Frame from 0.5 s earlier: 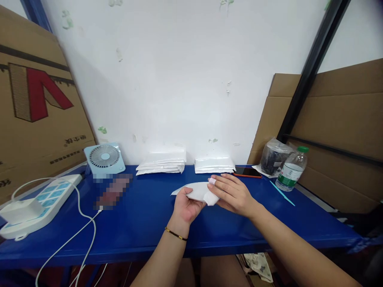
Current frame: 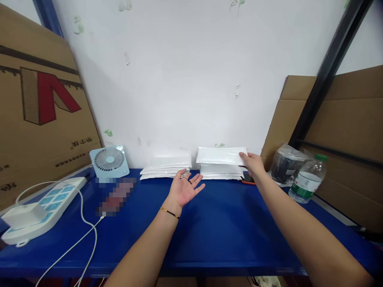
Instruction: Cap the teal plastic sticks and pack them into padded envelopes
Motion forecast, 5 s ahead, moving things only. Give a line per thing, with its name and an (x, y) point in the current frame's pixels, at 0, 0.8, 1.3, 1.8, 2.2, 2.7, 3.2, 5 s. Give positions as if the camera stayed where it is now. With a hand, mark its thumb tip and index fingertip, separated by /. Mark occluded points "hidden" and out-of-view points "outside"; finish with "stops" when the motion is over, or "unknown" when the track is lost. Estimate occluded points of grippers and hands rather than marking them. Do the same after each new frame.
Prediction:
white padded envelope: (221, 155) (224, 166) stops
white padded envelope: (168, 163) (167, 159) (192, 182) (204, 174) (187, 169) (179, 167) (177, 176) (157, 169)
left hand: (186, 171)/(192, 171) (158, 170)/(170, 172) (182, 169)/(184, 166) (213, 171)/(207, 161) (196, 168)/(189, 158) (186, 165)/(183, 156) (158, 164)/(168, 159) (156, 162)/(156, 154)
right hand: (241, 154)/(238, 156) (187, 164)/(186, 163) (230, 194)/(223, 189) unknown

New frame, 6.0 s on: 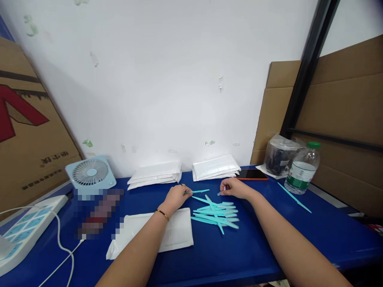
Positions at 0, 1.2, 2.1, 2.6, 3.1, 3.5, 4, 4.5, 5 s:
left hand: (196, 195)/(194, 196) (195, 199)/(195, 198) (198, 199)/(200, 197) (206, 205)/(204, 206) (200, 203)/(199, 202) (207, 211)/(203, 210) (206, 207)/(202, 207) (205, 212)/(202, 213) (207, 218)/(204, 218)
right hand: (221, 195)/(221, 192) (216, 203)/(211, 204) (232, 207)/(231, 202) (223, 203)/(223, 203) (227, 196)/(227, 196) (223, 214)/(225, 211) (229, 213)/(228, 207) (231, 207)/(233, 203) (236, 223)/(234, 218)

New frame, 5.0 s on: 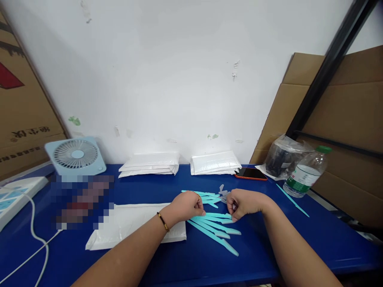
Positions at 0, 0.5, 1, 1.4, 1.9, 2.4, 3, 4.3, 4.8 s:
teal plastic stick: (214, 238) (214, 238) (214, 238) (214, 238) (214, 238) (215, 237) (214, 216) (216, 230) (216, 230)
clear plastic cap: hidden hidden hidden hidden hidden hidden (242, 215) (249, 241) (249, 241)
left hand: (205, 214)/(201, 214) (206, 219)/(201, 215) (206, 216)/(202, 208) (200, 204)/(197, 202) (206, 219)/(202, 216) (212, 239)/(207, 226) (212, 221)/(205, 216) (191, 191)/(190, 193) (191, 189)/(190, 191)
right hand: (236, 223)/(233, 216) (230, 220)/(229, 212) (230, 204)/(231, 199) (228, 212)/(232, 206) (227, 217)/(227, 212) (228, 205)/(230, 203) (238, 220)/(239, 219) (222, 188)/(222, 189) (219, 189)/(218, 191)

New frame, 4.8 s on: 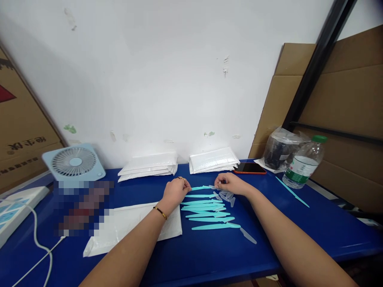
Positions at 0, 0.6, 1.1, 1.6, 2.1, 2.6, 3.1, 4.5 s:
teal plastic stick: (200, 196) (200, 196) (202, 194) (201, 193) (200, 186) stops
teal plastic stick: hidden hidden hidden (203, 201) (203, 201) (204, 196) (203, 195) (201, 193)
left hand: (189, 188)/(189, 190) (191, 188)/(190, 190) (195, 196)/(193, 196) (193, 194)/(191, 195) (197, 195)/(196, 194) (194, 195)/(192, 197) (193, 195)/(191, 196) (191, 195)/(189, 195)
right hand: (217, 186)/(217, 188) (214, 187)/(212, 188) (218, 197)/(216, 196) (211, 193)/(211, 192) (224, 195)/(221, 193) (220, 189)/(221, 191) (220, 186)/(215, 187) (219, 189)/(220, 191)

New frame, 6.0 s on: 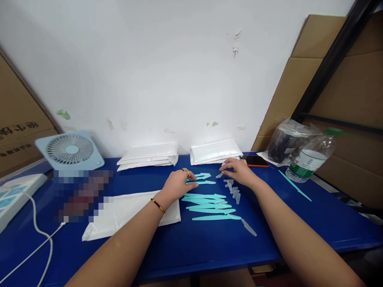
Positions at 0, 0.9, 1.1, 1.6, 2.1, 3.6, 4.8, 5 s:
teal plastic stick: (203, 196) (200, 178) (200, 179) (202, 179) (203, 179) hidden hidden hidden
teal plastic stick: hidden hidden hidden (201, 196) (203, 196) (203, 176) hidden hidden
teal plastic stick: hidden hidden hidden hidden hidden (206, 201) (203, 178) (204, 181)
clear plastic cap: hidden hidden hidden hidden hidden (228, 183) (219, 176) (216, 178)
left hand: (198, 187)/(196, 183) (192, 182)/(189, 183) (192, 182)/(189, 183) (193, 181)/(190, 182) (198, 195)/(196, 194) (197, 178)/(196, 183) stops
right hand: (221, 174)/(219, 173) (222, 176)/(221, 176) (221, 176)/(220, 177) (217, 179)/(215, 180) (231, 188)/(227, 186) (218, 170)/(215, 169) (222, 175)/(220, 177) (218, 178)/(216, 181)

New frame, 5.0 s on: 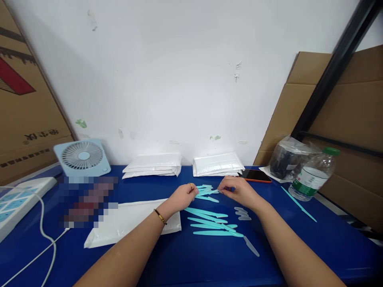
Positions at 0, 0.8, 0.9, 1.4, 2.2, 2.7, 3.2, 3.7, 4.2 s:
teal plastic stick: (209, 213) (211, 203) (209, 196) (207, 193) hidden hidden hidden hidden hidden
teal plastic stick: (206, 217) (206, 217) (206, 217) (206, 217) (211, 212) (210, 191) (208, 191) (206, 196) hidden
teal plastic stick: hidden (210, 222) (210, 222) (210, 222) (210, 222) (210, 222) (210, 222) (210, 222) (212, 201)
clear plastic cap: (218, 191) (233, 190) (230, 186) (220, 191) hidden hidden hidden hidden hidden
clear plastic cap: hidden hidden hidden hidden (242, 206) (232, 185) (223, 185) (230, 193) hidden
left hand: (199, 190)/(196, 197) (203, 203)/(201, 205) (202, 195)/(200, 200) (200, 191)/(197, 198) (203, 211)/(200, 211) (202, 193)/(201, 195) (203, 190)/(200, 196) (202, 196)/(203, 194) (205, 203)/(202, 204)
right hand: (221, 191)/(219, 194) (235, 193)/(236, 192) (232, 190)/(231, 189) (227, 191)/(222, 193) (244, 207)/(240, 204) (233, 190)/(231, 188) (229, 187)/(230, 185) (231, 195)/(228, 193) (233, 208)/(234, 206)

